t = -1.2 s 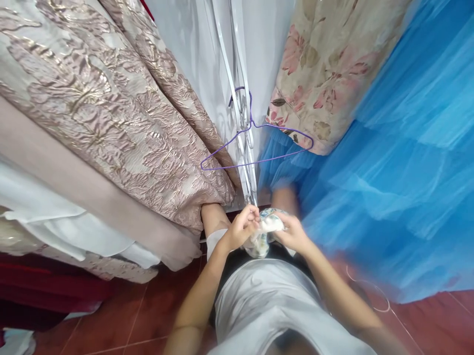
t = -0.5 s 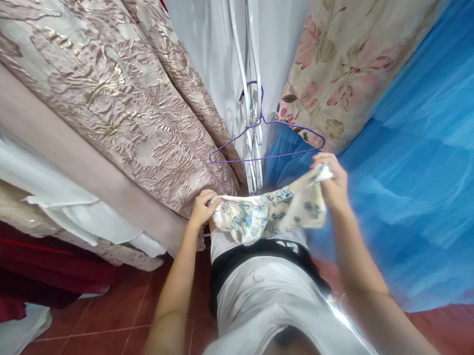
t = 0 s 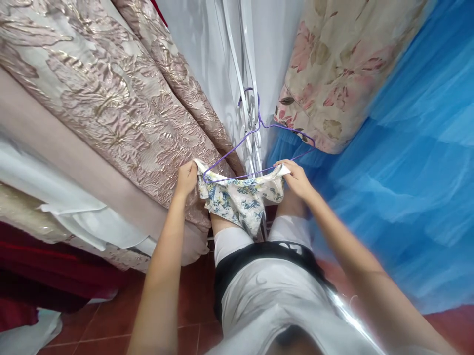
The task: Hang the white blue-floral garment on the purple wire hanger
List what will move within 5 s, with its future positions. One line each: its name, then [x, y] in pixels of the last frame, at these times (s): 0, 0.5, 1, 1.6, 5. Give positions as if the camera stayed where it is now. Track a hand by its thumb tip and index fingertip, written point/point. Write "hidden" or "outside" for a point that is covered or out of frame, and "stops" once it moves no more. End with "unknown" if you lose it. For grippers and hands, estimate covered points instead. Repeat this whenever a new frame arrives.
white blue-floral garment: [241, 200] [234, 201] [244, 197] [255, 203] [239, 194]
right hand: [281, 170]/[273, 173] [276, 177]/[268, 178] [281, 179]/[270, 177] [295, 171]/[286, 171] [257, 207]/[262, 207]

